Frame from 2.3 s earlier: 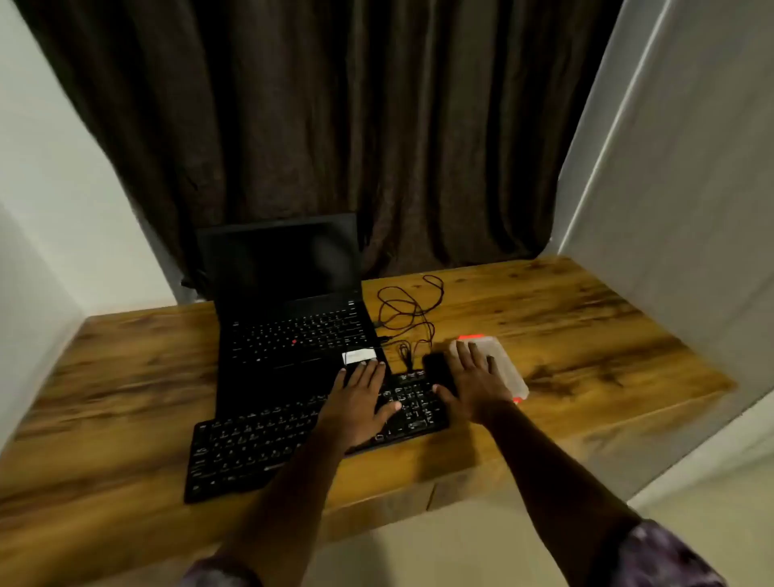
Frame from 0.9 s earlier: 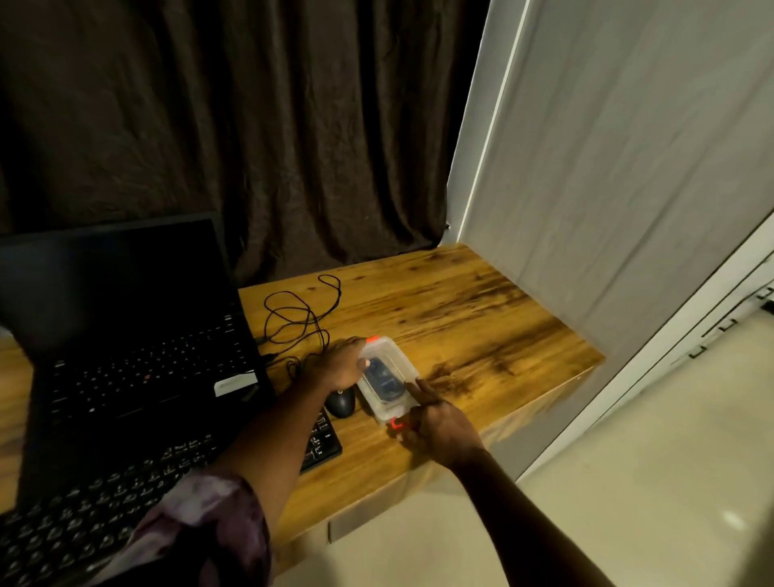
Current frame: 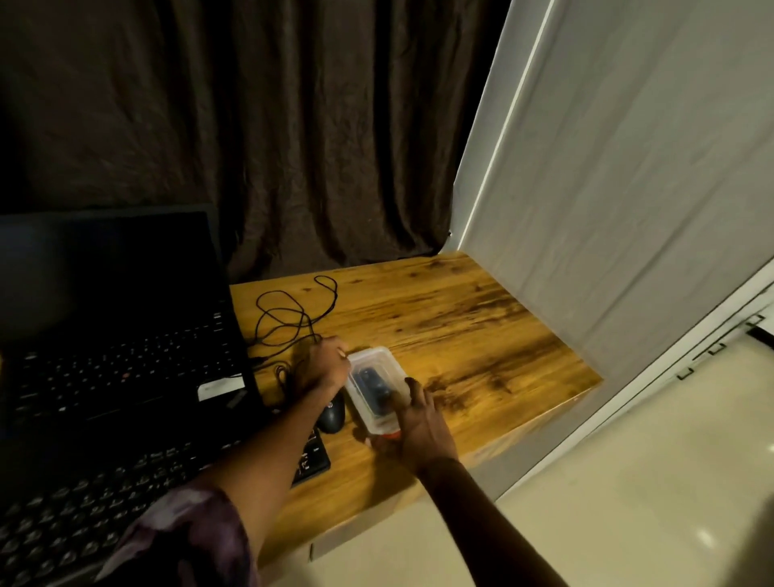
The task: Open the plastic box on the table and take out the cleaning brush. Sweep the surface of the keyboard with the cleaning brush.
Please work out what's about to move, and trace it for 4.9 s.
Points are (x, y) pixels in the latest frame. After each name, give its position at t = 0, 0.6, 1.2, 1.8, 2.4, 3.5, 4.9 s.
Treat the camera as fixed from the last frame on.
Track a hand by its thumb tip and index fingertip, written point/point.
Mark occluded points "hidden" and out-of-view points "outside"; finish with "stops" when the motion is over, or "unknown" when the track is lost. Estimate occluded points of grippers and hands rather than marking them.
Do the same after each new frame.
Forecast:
clear plastic box with hinged lid and orange clips: (377, 389) (378, 393) (382, 392) (375, 395) (382, 406) (382, 390) (382, 390)
black cleaning brush: (375, 389) (375, 389) (375, 389) (366, 383) (377, 364) (240, 368) (27, 472)
left hand: (339, 359)/(350, 352) (351, 380)/(346, 353) (359, 393)/(347, 365) (357, 392)/(346, 362) (354, 386)/(350, 360) (201, 394)/(216, 358) outside
right hand: (368, 438)/(387, 381) (404, 381)/(404, 374) (442, 393)/(460, 394) (361, 384)/(378, 382) (367, 372)/(385, 356) (235, 359)/(220, 357) (29, 466)/(48, 449)

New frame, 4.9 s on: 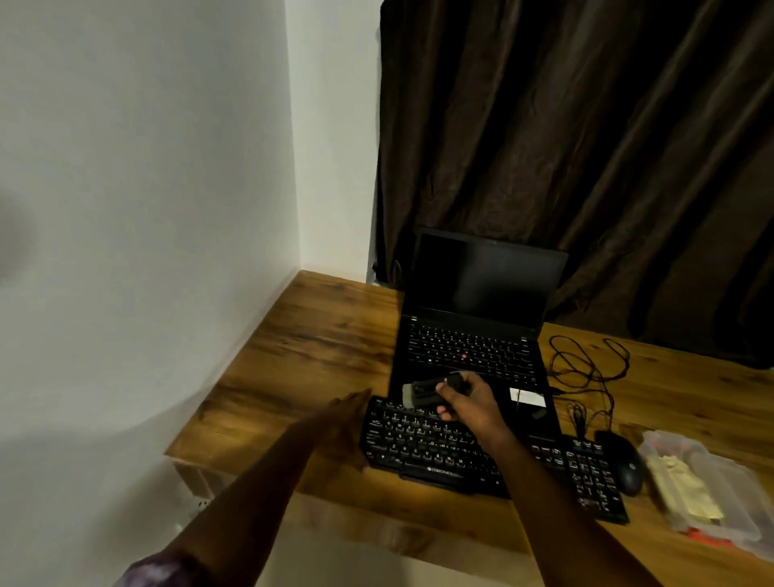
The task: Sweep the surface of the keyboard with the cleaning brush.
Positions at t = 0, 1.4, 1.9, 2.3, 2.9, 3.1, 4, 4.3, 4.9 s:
black cleaning brush: (433, 391) (423, 390) (405, 384) (393, 379) (423, 389) (441, 391) (449, 395) (477, 398) (456, 397)
left hand: (386, 453)/(369, 391) (367, 472)/(376, 388) stops
right hand: (441, 389)/(447, 384) (423, 392)/(437, 369) (405, 387)/(416, 373) (393, 383)/(402, 370) (423, 392)/(434, 376) (432, 389)/(450, 367) (454, 401)/(464, 382) (469, 399)/(482, 376) (455, 396)/(469, 376)

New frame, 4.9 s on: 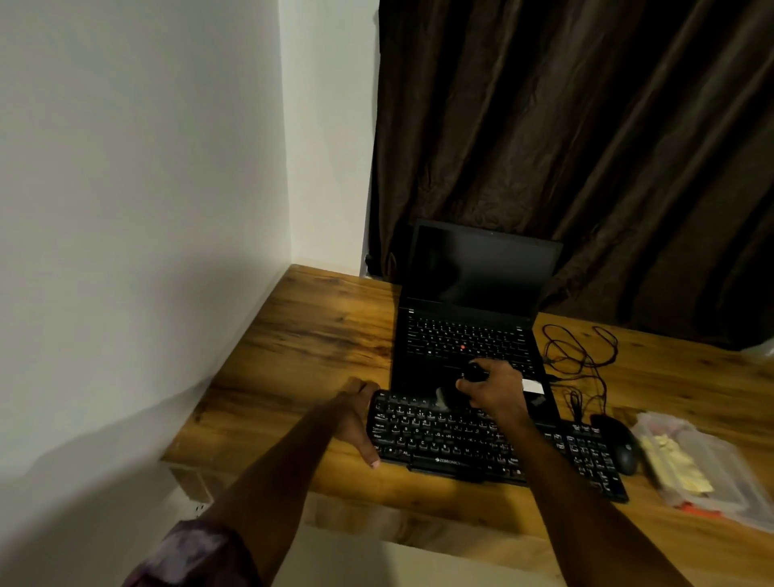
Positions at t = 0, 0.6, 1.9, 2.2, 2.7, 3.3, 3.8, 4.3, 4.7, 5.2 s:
black cleaning brush: (461, 387) (412, 379) (424, 382) (474, 387) (477, 395) (485, 395) (502, 389) (533, 397) (512, 397) (490, 393)
right hand: (459, 387)/(472, 366) (414, 381)/(425, 367) (419, 384)/(433, 366) (467, 389)/(480, 371) (482, 398)/(495, 380) (488, 397)/(502, 375) (498, 392)/(506, 372) (531, 402)/(540, 385) (510, 398)/(525, 378) (489, 395)/(504, 372)

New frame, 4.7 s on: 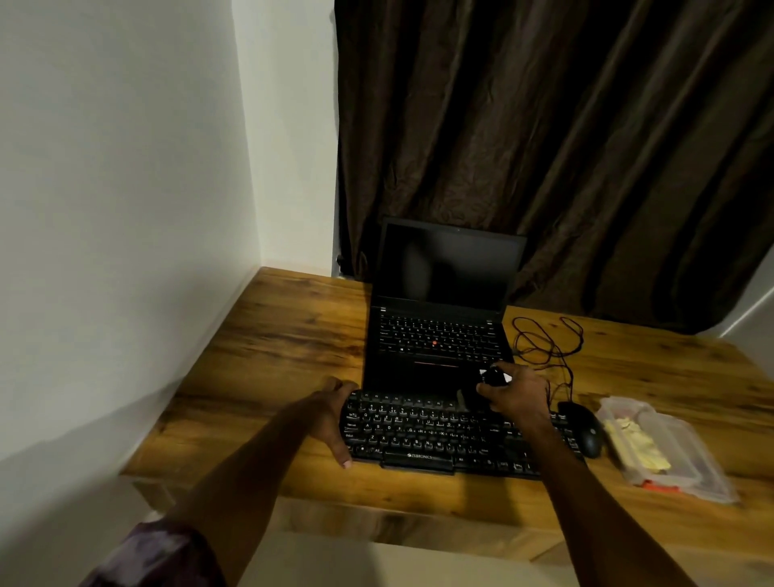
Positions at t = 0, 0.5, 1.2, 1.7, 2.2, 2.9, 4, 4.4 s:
black cleaning brush: (481, 389) (460, 386) (468, 387) (445, 385) (435, 378) (398, 379) (395, 379) (376, 381)
right hand: (478, 390)/(493, 370) (459, 388)/(473, 365) (465, 387)/(478, 366) (444, 386)/(458, 365) (429, 382)/(437, 363) (391, 381)/(398, 364) (386, 382)/(401, 359) (367, 384)/(377, 366)

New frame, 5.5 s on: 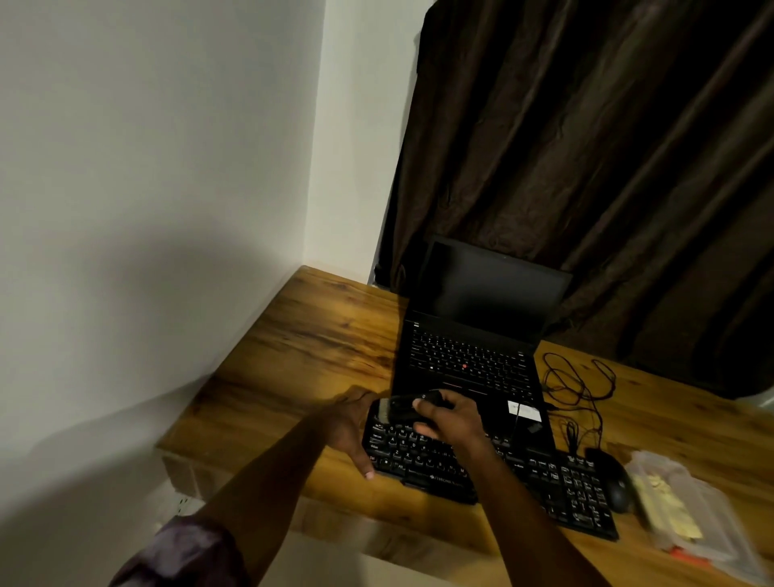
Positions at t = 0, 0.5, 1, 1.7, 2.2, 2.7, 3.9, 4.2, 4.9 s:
black cleaning brush: (409, 408) (413, 405) (411, 398) (429, 404) (439, 402) (450, 407) (468, 419) (443, 410) (445, 415)
left hand: (377, 471)/(382, 391) (374, 474)/(376, 392) (366, 459)/(371, 391) (373, 476)/(381, 390) stops
right hand: (417, 407)/(425, 404) (412, 403)/(429, 394) (404, 398)/(423, 383) (421, 404)/(434, 384) (432, 404)/(445, 383) (440, 408)/(452, 391) (464, 418)/(476, 401) (437, 412)/(452, 393) (442, 418)/(455, 399)

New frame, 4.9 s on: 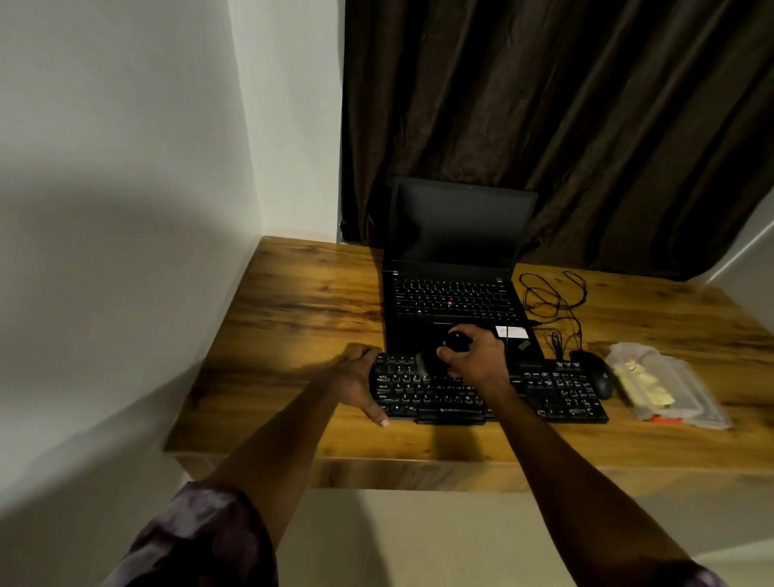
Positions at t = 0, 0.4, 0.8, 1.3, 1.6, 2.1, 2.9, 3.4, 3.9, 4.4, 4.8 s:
black cleaning brush: (443, 352) (428, 349) (476, 352) (482, 355) (476, 350) (518, 355) (504, 353) (537, 357) (529, 353) (473, 351) (498, 356)
left hand: (383, 426)/(382, 350) (384, 428)/(382, 352) (384, 427)/(380, 350) (401, 426)/(395, 347) (401, 426)/(395, 347) (402, 426)/(394, 346) (402, 424)/(393, 345) (404, 424)/(390, 344) (406, 421)/(388, 340) (387, 427)/(378, 348) (383, 429)/(373, 341)
right hand: (441, 355)/(449, 335) (420, 349)/(428, 331) (471, 354)/(480, 334) (478, 357)/(488, 337) (471, 351)/(479, 327) (511, 358)/(523, 335) (497, 356)/(505, 335) (531, 357)/(539, 342) (522, 355)/(531, 336) (469, 353)/(478, 332) (490, 358)/(496, 341)

